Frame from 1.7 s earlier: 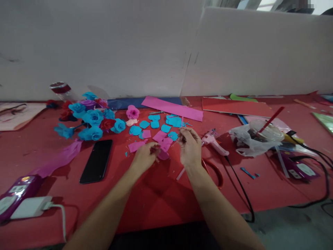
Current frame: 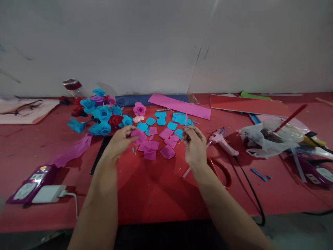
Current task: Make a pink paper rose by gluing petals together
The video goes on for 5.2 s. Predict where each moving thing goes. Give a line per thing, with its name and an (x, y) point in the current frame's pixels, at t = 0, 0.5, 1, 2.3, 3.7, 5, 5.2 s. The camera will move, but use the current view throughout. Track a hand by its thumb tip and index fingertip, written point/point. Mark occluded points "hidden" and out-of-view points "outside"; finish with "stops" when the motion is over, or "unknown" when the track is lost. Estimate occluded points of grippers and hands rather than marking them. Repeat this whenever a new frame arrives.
thin pink stick: (186, 122) (186, 121) (184, 121) (187, 119) (190, 119) (169, 130) (170, 128)
stack of pink paper petals: (139, 136) (144, 148) (153, 146) (139, 130) (136, 141) (139, 141) (142, 142)
pink paper rectangle: (166, 133) (166, 133) (166, 133) (146, 123) (159, 128) stops
left hand: (140, 139)/(141, 133) (142, 150)/(143, 148) (151, 152)/(153, 142) (152, 125)/(153, 125) (161, 137)/(162, 137) (134, 138)/(135, 137) (138, 140)/(138, 138)
right hand: (186, 129)/(187, 131) (186, 129)/(186, 130) (184, 129)/(184, 131) (187, 128)/(188, 130) (190, 127)/(190, 129) (171, 135)/(171, 137) (171, 135)/(172, 137)

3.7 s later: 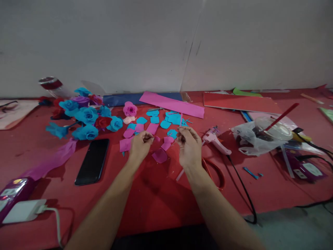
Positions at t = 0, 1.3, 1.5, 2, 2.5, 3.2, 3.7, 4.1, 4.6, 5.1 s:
thin pink stick: (182, 121) (160, 132) (161, 131) (161, 131) (161, 131) (162, 129) (161, 129) (163, 127) (163, 130) (160, 133)
stack of pink paper petals: (126, 144) (129, 144) (133, 145) (119, 134) (120, 136) (138, 147) (138, 147) (150, 141) (151, 145) (149, 147)
left hand: (153, 139)/(154, 139) (124, 141)/(126, 139) (129, 143)/(129, 140) (116, 135)/(114, 131) (119, 137)/(119, 136) (111, 131)/(114, 127) (124, 130)/(126, 130) (147, 140)/(147, 143) (149, 140)/(151, 142) (147, 141)/(147, 144)
right hand: (182, 129)/(182, 131) (162, 138)/(162, 140) (162, 138)/(163, 140) (163, 138)/(164, 139) (164, 137)/(164, 139) (164, 136)/(164, 137) (163, 137)/(164, 138) (163, 135)/(164, 137) (158, 141)/(159, 138) (158, 144)/(157, 140)

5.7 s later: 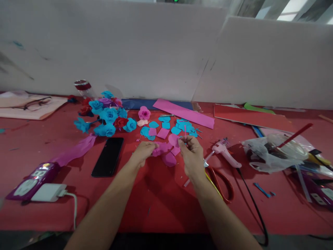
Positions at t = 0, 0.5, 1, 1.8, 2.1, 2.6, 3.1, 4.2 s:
pink hot glue gun: (223, 151) (223, 151) (223, 151) (223, 151) (223, 151) (223, 151) (223, 151) (247, 155)
thin pink stick: (186, 133) (184, 135) (176, 134) hidden hidden hidden hidden hidden
small pink paper petal: hidden hidden (164, 145) (169, 142) (171, 145) (177, 140) (168, 144) (172, 159)
stack of pink paper petals: (162, 149) (148, 148) stops
left hand: (158, 144)/(157, 147) (161, 141)/(161, 138) (161, 140)/(160, 143) (168, 141)/(168, 139) (172, 143)/(172, 141) (166, 138)/(164, 141) (170, 144)/(168, 142) (178, 162)/(174, 161)
right hand: (180, 140)/(181, 140) (178, 140)/(181, 141) (179, 139)/(175, 142) (172, 143)/(170, 143) (170, 146)/(169, 145) (178, 139)/(177, 142) (171, 146)/(170, 148) (238, 161)/(238, 165)

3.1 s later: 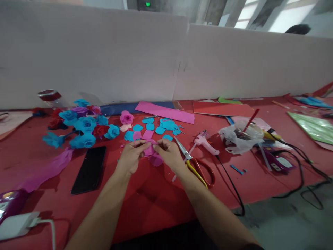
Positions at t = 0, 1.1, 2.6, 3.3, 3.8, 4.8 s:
pink hot glue gun: (204, 143) (220, 142) (193, 177) (186, 178) stops
small pink paper petal: (151, 145) (157, 158) (166, 171) stops
left hand: (153, 144)/(151, 143) (162, 160)/(159, 160) (165, 167)/(163, 167) (165, 166)/(164, 166) (163, 170)/(164, 167) (163, 170)/(164, 167)
right hand: (155, 146)/(154, 148) (214, 149)/(215, 153) (198, 173)/(191, 187) (184, 185)/(191, 200) (183, 187)/(192, 203) (185, 187)/(200, 207)

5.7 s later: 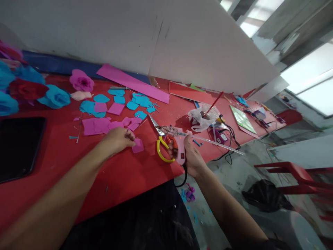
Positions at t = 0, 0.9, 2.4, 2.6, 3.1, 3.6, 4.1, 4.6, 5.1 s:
pink hot glue gun: (178, 140) (181, 139) (179, 143) (177, 141) (175, 133) (170, 136) stops
left hand: (136, 144)/(134, 142) (133, 144)/(134, 141) (135, 144)/(134, 142) (135, 144)/(134, 143) (149, 140)/(146, 145) (168, 162)/(167, 171) (165, 157)/(163, 164) (163, 157)/(162, 163) (155, 143)/(156, 146)
right hand: (187, 133)/(172, 142) (190, 137)/(172, 143) (186, 141)/(171, 150) (179, 143)/(171, 152) (172, 144)/(173, 137) (170, 149)/(170, 137) (168, 147)/(170, 137) (168, 147)/(169, 138) (169, 144)/(168, 144)

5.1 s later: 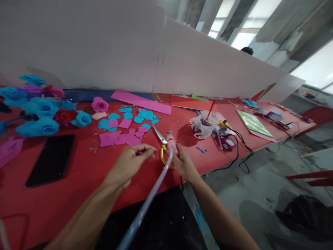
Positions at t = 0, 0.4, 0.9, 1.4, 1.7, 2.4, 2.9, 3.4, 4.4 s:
pink hot glue gun: (171, 144) (166, 150) (157, 154) (156, 154) (157, 154) (159, 154) (160, 155) (158, 155) hidden
left hand: (155, 149)/(156, 151) (142, 148)/(141, 145) (140, 149)/(138, 152) stops
right hand: (169, 150)/(169, 151) (164, 156)/(164, 165) (155, 159)/(157, 167) (153, 160)/(154, 168) (155, 160)/(159, 170) (157, 160)/(163, 169) (157, 162)/(155, 165) (154, 162)/(150, 164) unknown

